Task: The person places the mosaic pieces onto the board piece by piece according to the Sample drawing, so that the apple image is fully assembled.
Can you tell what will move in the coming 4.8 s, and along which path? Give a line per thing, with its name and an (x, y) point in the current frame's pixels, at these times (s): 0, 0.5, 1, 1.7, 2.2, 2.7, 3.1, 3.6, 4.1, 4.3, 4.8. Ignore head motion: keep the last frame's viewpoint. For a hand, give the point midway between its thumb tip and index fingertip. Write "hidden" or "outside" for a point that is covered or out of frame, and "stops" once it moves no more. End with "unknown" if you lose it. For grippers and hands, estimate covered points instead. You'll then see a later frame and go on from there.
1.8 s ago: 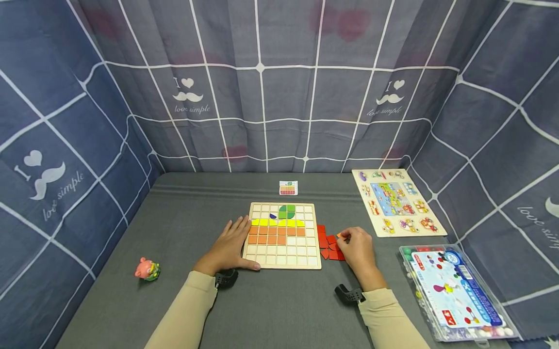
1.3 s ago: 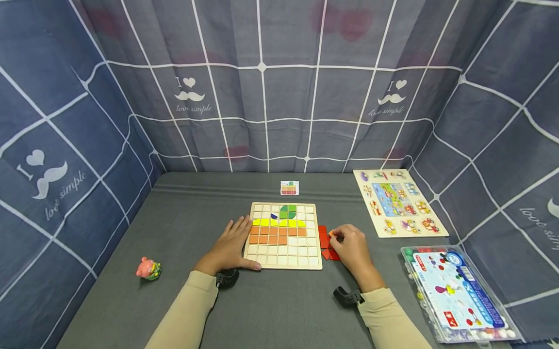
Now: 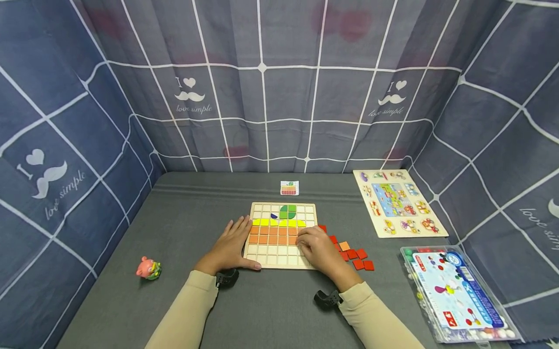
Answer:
orange square tile: (344, 246) (344, 246) (344, 246) (332, 240) (305, 240) stops
right hand: (296, 245) (335, 242) (342, 247) (331, 241) (302, 243) (298, 243) (312, 234) (320, 230) (320, 227) stops

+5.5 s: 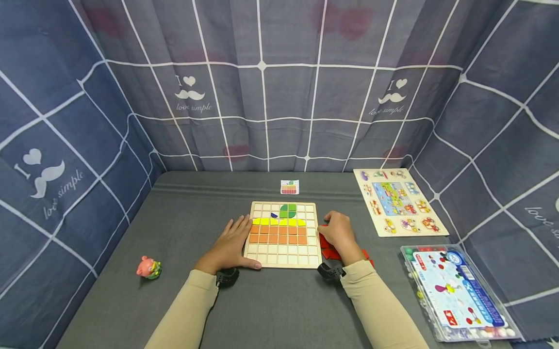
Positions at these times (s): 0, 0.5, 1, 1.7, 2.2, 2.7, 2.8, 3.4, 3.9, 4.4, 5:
red square tile: hidden (305, 227) (255, 246) stops
red square tile: (324, 236) (324, 236) (324, 236) (324, 236) (324, 235) (324, 236) (324, 236) (317, 232) (269, 248) (263, 248) (263, 248)
right hand: (322, 225) (301, 226) (251, 250) (290, 233) (319, 237) (322, 237) (322, 237) (314, 236) (266, 251) (269, 251) (331, 241)

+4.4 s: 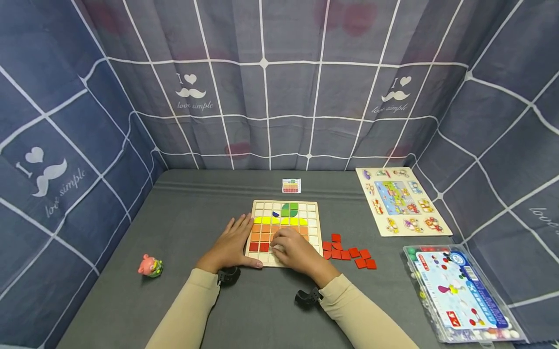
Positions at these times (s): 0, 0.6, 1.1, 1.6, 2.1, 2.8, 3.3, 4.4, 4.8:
red square tile: (336, 238) (336, 237) (336, 236) (331, 234) (286, 241) (274, 248) stops
red square tile: (328, 246) (328, 246) (328, 246) (328, 246) (328, 246) (327, 246) (327, 246) (284, 247) (284, 248)
right hand: (271, 250) (333, 240) (331, 240) (325, 237) (281, 245) (288, 248) (324, 248) (282, 255) (302, 247)

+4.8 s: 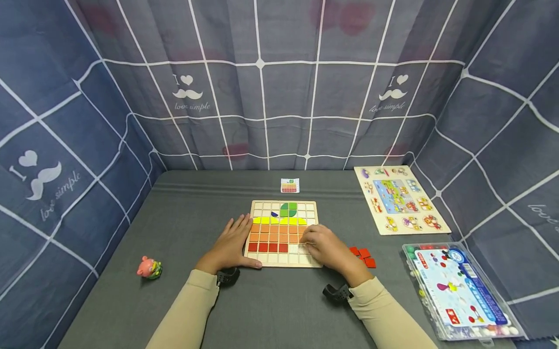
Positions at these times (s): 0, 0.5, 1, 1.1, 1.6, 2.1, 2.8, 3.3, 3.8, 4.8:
red square tile: (335, 253) (336, 253) (331, 247) (326, 245) (297, 248) stops
red square tile: (355, 251) (355, 251) (355, 251) (355, 251) (355, 251) (355, 251) (354, 250) (353, 250) (331, 247) (303, 249)
right hand: (301, 247) (331, 257) (327, 249) (321, 247) (295, 251) (296, 252) (347, 251) (351, 253) (328, 250) (320, 242)

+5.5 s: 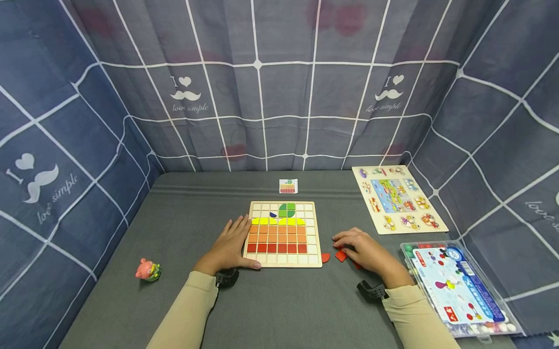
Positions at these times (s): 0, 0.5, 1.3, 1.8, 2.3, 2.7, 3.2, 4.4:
red quarter-circle tile: (338, 244) (335, 242) (264, 255) (254, 257) stops
right hand: (337, 250) (331, 246) (258, 258) (247, 259) (245, 260) (245, 261) (247, 260) (339, 260)

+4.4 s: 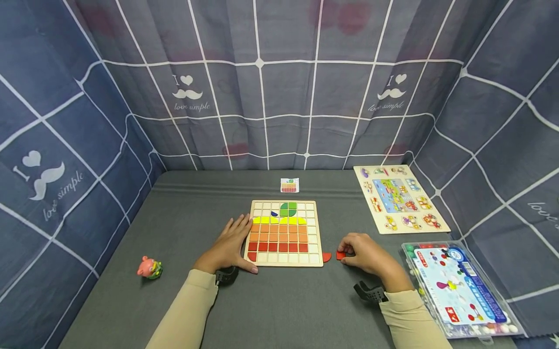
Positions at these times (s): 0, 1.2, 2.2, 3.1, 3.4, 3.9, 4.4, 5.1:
red square tile: (341, 256) (267, 257) (262, 257) stops
red square tile: (360, 263) (360, 263) hidden (351, 259) (325, 249) (276, 255) stops
right hand: (340, 259) (264, 263) (312, 250) (349, 261) (322, 252) (275, 259) (271, 264) (343, 244)

